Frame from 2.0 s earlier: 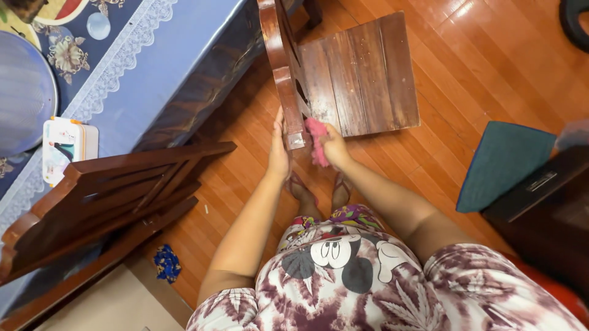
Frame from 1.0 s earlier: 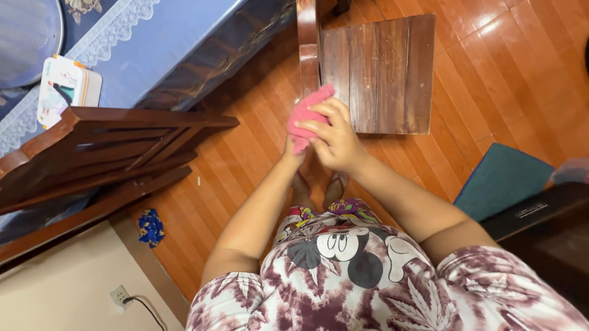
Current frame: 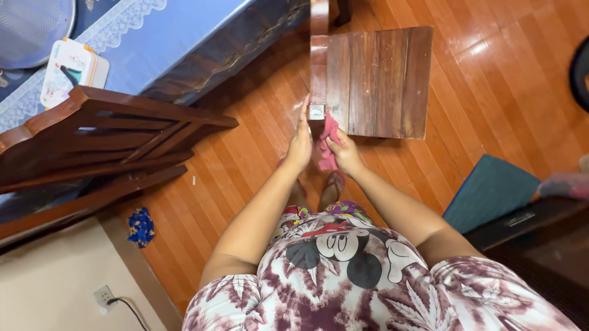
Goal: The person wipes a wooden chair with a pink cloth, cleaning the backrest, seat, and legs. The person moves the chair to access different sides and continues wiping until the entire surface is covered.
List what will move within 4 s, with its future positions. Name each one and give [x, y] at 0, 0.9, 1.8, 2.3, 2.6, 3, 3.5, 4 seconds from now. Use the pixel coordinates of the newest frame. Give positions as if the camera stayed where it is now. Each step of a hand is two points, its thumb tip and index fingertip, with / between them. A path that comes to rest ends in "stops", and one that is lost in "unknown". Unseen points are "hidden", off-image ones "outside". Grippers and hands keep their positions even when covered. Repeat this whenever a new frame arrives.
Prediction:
pink cloth: [328, 143] [334, 31] [330, 63] outside outside [325, 39] [325, 52] [325, 96]
left hand: [301, 116]/[308, 96] [330, 109]/[308, 69] [335, 59]/outside outside outside [368, 104]/[359, 62] [376, 118]/[363, 75] [348, 165]/[339, 133]
right hand: [329, 136]/[325, 124] [331, 53]/[346, 23] [324, 75]/[329, 59] outside [342, 11]/outside [323, 41]/[324, 37] [323, 47]/[325, 43] [325, 96]/[327, 88]

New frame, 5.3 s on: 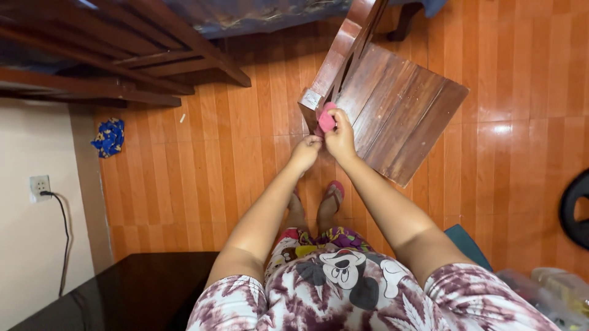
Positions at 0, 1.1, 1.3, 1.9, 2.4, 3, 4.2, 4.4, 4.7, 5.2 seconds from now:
pink cloth: [327, 119] [353, 81] [346, 91] [341, 104] [328, 120] [339, 109] [350, 65] [385, 8] [363, 64] [372, 46]
left hand: [320, 141]/[324, 139] [340, 142]/[343, 123] [345, 137]/[346, 122] [342, 140]/[342, 133] [337, 142]/[339, 138] [342, 137]/[338, 137] [343, 103]/[352, 83] [355, 101]/[363, 80] [352, 103]/[357, 82] [356, 93]/[360, 71]
right hand: [326, 123]/[326, 112] [357, 90]/[362, 76] [341, 91]/[344, 82] [345, 104]/[344, 95] [327, 128]/[322, 120] [346, 109]/[346, 101] [353, 75]/[354, 64] [372, 33]/[382, 13] [366, 67]/[367, 51] [370, 55]/[373, 43]

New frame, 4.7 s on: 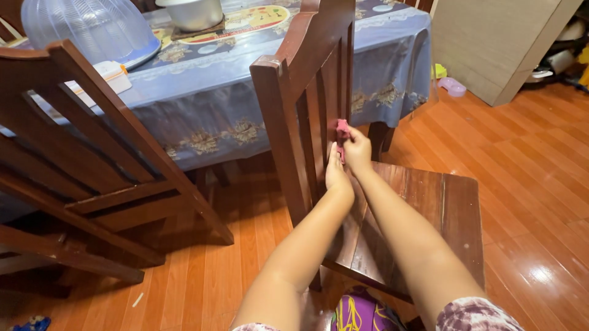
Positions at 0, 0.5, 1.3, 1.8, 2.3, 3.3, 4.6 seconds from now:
pink cloth: [342, 131] [346, 123] [347, 189] [335, 184] [340, 216] [354, 174] [446, 184]
left hand: [346, 182]/[344, 160] [347, 173]/[343, 150] [350, 221]/[346, 213] [353, 229]/[351, 218] [350, 242]/[350, 234] [360, 195]/[351, 187] [381, 201]/[368, 187]
right hand: [347, 133]/[341, 116] [347, 131]/[346, 120] [347, 188]/[342, 183] [336, 186]/[338, 175] [330, 239]/[322, 227] [342, 190]/[337, 178] [435, 194]/[438, 181]

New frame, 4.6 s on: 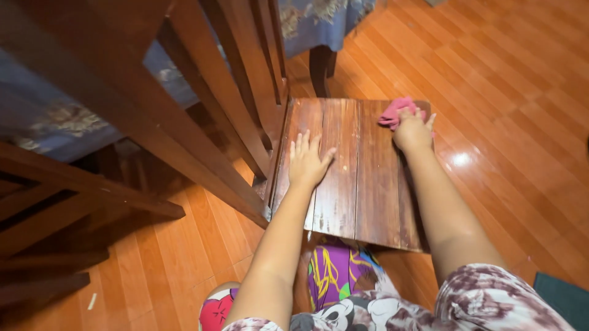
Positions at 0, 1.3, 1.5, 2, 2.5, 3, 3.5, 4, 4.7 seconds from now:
pink cloth: [399, 113] [424, 131] [398, 155] [425, 128] [344, 207] [423, 184] [329, 202] [419, 182] [416, 227]
left hand: [335, 149]/[318, 133] [391, 163]/[384, 148] [386, 161]/[379, 140] [393, 167]/[386, 151] [310, 196]/[308, 186] [331, 207]/[326, 197] [322, 198]/[320, 190] [393, 229]/[383, 192] [388, 218]/[379, 185]
right hand: [388, 125]/[390, 110] [407, 144]/[411, 132] [374, 169]/[373, 152] [409, 143]/[424, 125] [314, 224]/[312, 208] [405, 203]/[413, 184] [318, 230]/[313, 218] [406, 201]/[407, 183] [394, 239]/[390, 216]

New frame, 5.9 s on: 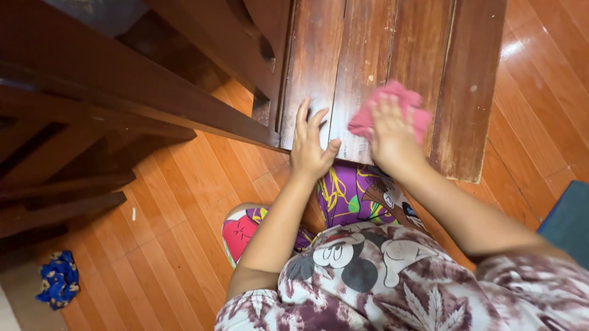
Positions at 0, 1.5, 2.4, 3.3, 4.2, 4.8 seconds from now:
pink cloth: [390, 110] outside outside [367, 49] outside [484, 8]
left hand: [342, 140]/[325, 109] [331, 50]/[306, 25] [344, 45]/[313, 5] [344, 28]/outside [389, 43]/[369, 20] [400, 57]/[378, 34]
right hand: [366, 130]/[372, 101] [293, 27]/[282, 15] outside [354, 70]/[350, 51] [432, 2]/outside [467, 24]/outside

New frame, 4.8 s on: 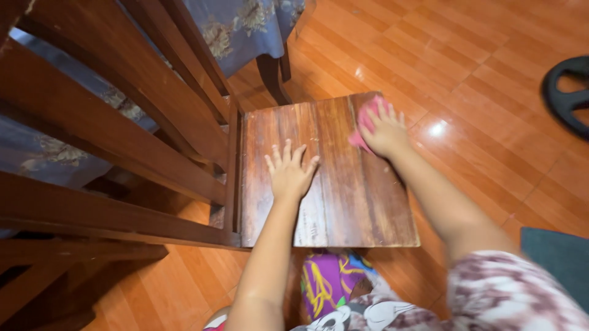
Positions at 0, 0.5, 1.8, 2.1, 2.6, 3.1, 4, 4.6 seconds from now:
pink cloth: [369, 120] [380, 193] [354, 133] [289, 211] [326, 179] [377, 142] [401, 204] [385, 177]
left hand: [320, 159]/[303, 146] [339, 145]/[323, 136] [259, 199]/[261, 191] [255, 203]/[258, 191] [288, 202]/[278, 186] [309, 198]/[294, 183] [320, 221]/[304, 196] [315, 219]/[305, 199]
right hand: [362, 131]/[369, 110] [357, 201]/[363, 175] [334, 145]/[336, 124] [276, 239]/[270, 213] [313, 203]/[313, 182] [350, 153]/[356, 134] [407, 200]/[407, 184] [367, 190]/[376, 165]

